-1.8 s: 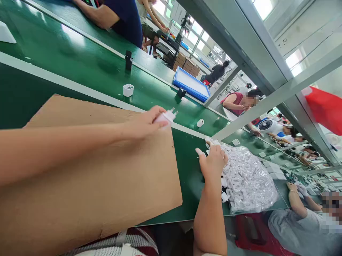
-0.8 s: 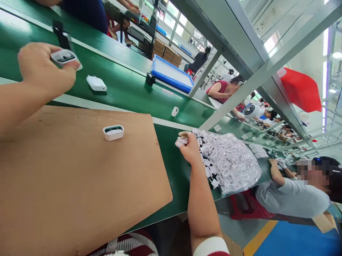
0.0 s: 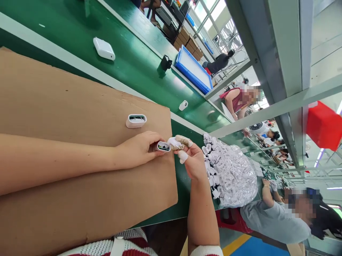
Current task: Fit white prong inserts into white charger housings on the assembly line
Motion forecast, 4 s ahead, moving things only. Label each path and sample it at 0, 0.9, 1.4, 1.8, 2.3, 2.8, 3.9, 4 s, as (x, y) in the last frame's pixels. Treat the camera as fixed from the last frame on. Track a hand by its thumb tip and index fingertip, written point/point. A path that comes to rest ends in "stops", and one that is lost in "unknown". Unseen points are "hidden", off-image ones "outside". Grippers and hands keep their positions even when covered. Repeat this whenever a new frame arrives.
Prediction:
white charger housing: (164, 146) (160, 147) (152, 146) (150, 147) (165, 151) hidden (81, 41) (81, 41)
white charger housing: (183, 105) (183, 105) (183, 105) (183, 105) (183, 105) (183, 105) (162, 146) (161, 147)
white prong insert: (174, 144) (162, 144) (150, 146) (152, 146) (171, 148) hidden (79, 28) (79, 28)
white prong insert: hidden hidden hidden hidden hidden (208, 150) (167, 148) (164, 149)
left hand: (167, 152)/(164, 148) (164, 152)/(163, 149) (164, 151)/(159, 151) (164, 152)/(156, 152) (167, 151)/(167, 146) unknown
right hand: (175, 149)/(177, 139) (174, 143)/(180, 135) (170, 148)/(163, 141) (172, 149)/(162, 143) unknown

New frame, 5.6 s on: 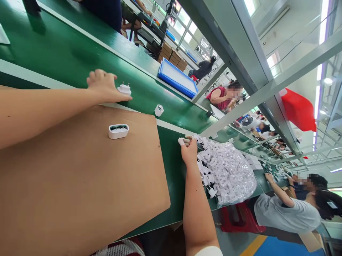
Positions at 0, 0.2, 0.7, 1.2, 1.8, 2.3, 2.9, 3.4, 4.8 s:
white charger housing: (123, 92) (119, 91) (98, 85) stops
white charger housing: (159, 110) (159, 110) (159, 105) (151, 153) (141, 152) (139, 153) (149, 137) hidden outside
white charger housing: (119, 131) (119, 131) (119, 131) (119, 131) (119, 131) (119, 131) (119, 131) (119, 131) (131, 153)
white prong insert: (125, 87) (119, 86) (98, 78) stops
white prong insert: (182, 142) (175, 140) (172, 144) (155, 148) (133, 149) (139, 152) (152, 135) hidden (57, 61)
white prong insert: hidden hidden hidden hidden hidden hidden hidden (181, 149) (115, 150)
left hand: (134, 96)/(121, 80) (146, 98)/(148, 83) (158, 114)/(158, 109) (157, 161)/(156, 154) (153, 158)/(146, 159) (154, 159)/(145, 159) (158, 139)/(153, 135) unknown
right hand: (181, 139)/(183, 136) (177, 138)/(176, 135) (171, 144)/(171, 138) (166, 148)/(163, 143) (157, 153)/(150, 150) (161, 153)/(154, 151) (182, 151)/(187, 144) (181, 149)/(182, 143) (151, 153)/(139, 147)

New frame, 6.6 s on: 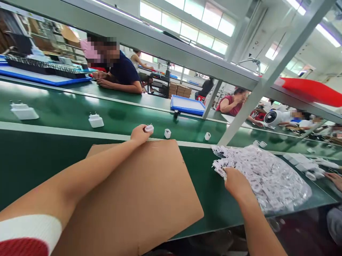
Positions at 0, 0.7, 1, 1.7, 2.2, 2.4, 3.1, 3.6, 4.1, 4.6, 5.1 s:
white charger housing: (148, 130) (89, 131) (89, 131) (89, 131) (89, 131) (89, 131) (89, 131) (89, 131) (89, 131) (89, 131) hidden
white charger housing: (168, 133) (165, 132) (176, 159) (167, 167) (166, 168) (167, 170) (170, 171) (168, 170) (171, 171) (171, 170) (165, 132)
white prong insert: (150, 127) (143, 125) (143, 125) (143, 125) (143, 125) (143, 125) (143, 125) (143, 125) hidden hidden hidden
white prong insert: (221, 171) (195, 156) (189, 159) (170, 165) (170, 167) (171, 169) (171, 170) (167, 163) (169, 160) (170, 161) (166, 129)
left hand: (152, 133)/(149, 130) (168, 133)/(163, 131) (174, 163)/(175, 157) (175, 172)/(171, 171) (175, 173)/(171, 172) (175, 173)/(172, 172) (167, 171)/(169, 162) (174, 171)/(175, 166) (175, 169)/(182, 171) (176, 168)/(178, 168) (169, 132)/(164, 129)
right hand: (229, 177)/(221, 174) (189, 153)/(190, 151) (182, 161)/(185, 155) (173, 167)/(171, 164) (178, 168)/(173, 163) (178, 168)/(174, 164) (174, 166)/(174, 162) (173, 177)/(178, 155) (172, 180)/(173, 164) (173, 179)/(174, 161) (205, 166)/(205, 163)

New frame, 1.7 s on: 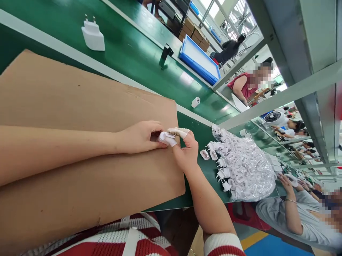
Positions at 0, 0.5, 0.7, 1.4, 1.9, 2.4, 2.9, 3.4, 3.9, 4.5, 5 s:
white charger housing: (162, 137) (160, 139) (160, 142) (164, 146) (164, 148) (168, 149) (169, 146) (169, 87) outside stops
white charger housing: (196, 102) (196, 102) (196, 102) (196, 102) (196, 102) (196, 102) (196, 102) (196, 102) (143, 61) (168, 144) (163, 142)
white prong insert: (168, 138) (167, 139) (167, 142) (168, 146) (167, 136) (172, 133) (172, 134) (172, 82) outside stops
white prong insert: hidden hidden hidden hidden hidden hidden hidden (208, 147) (205, 140) (186, 142) (164, 139)
left hand: (169, 145)/(163, 141) (168, 145)/(162, 142) (168, 145)/(163, 141) (158, 139)/(163, 129) (170, 146)/(170, 137) (176, 147)/(180, 149) (176, 145)/(175, 141) (173, 89)/(167, 83) (155, 64)/(137, 60) (171, 150)/(171, 143) (167, 148)/(164, 146)
right hand: (169, 137)/(166, 133) (172, 140)/(168, 132) (173, 139)/(170, 134) (169, 137)/(170, 132) (166, 150)/(179, 125) (164, 156)/(173, 137) (165, 153)/(173, 132) (200, 146)/(202, 142) (194, 132)/(194, 126) (183, 135)/(186, 130) (175, 142)/(175, 137)

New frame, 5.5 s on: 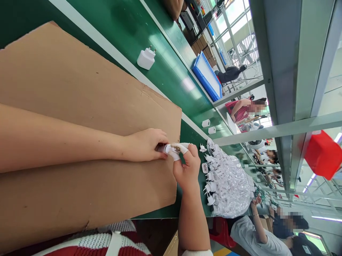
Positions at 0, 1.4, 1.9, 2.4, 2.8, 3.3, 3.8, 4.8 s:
white charger housing: (163, 149) (156, 65) (143, 48) stops
white charger housing: (206, 123) (206, 123) (206, 123) (206, 123) (206, 123) (166, 116) (164, 142) (170, 147)
white prong insert: (170, 149) (160, 60) (148, 39) stops
white prong insert: hidden hidden hidden (203, 147) (218, 151) (221, 153) (189, 152) (187, 155)
left hand: (168, 156)/(164, 153) (161, 78)/(159, 71) (177, 87)/(177, 74) (173, 83)/(171, 85) (181, 96)/(186, 86) (182, 131)/(174, 119) (177, 155)/(167, 148) (179, 157)/(170, 149)

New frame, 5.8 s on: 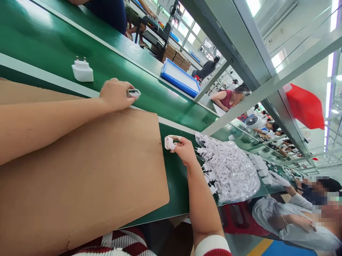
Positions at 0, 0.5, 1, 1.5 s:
white charger housing: (134, 93) (147, 147) (142, 147) (142, 148)
white prong insert: (169, 143) (156, 143) (149, 146) (150, 147)
left hand: (139, 99)/(133, 90) (151, 154)/(150, 150) (151, 152)/(143, 152) (150, 153)/(141, 152)
right hand: (164, 145)/(166, 138) (157, 143)/(156, 138) (157, 147)/(148, 140) (159, 149)/(153, 151)

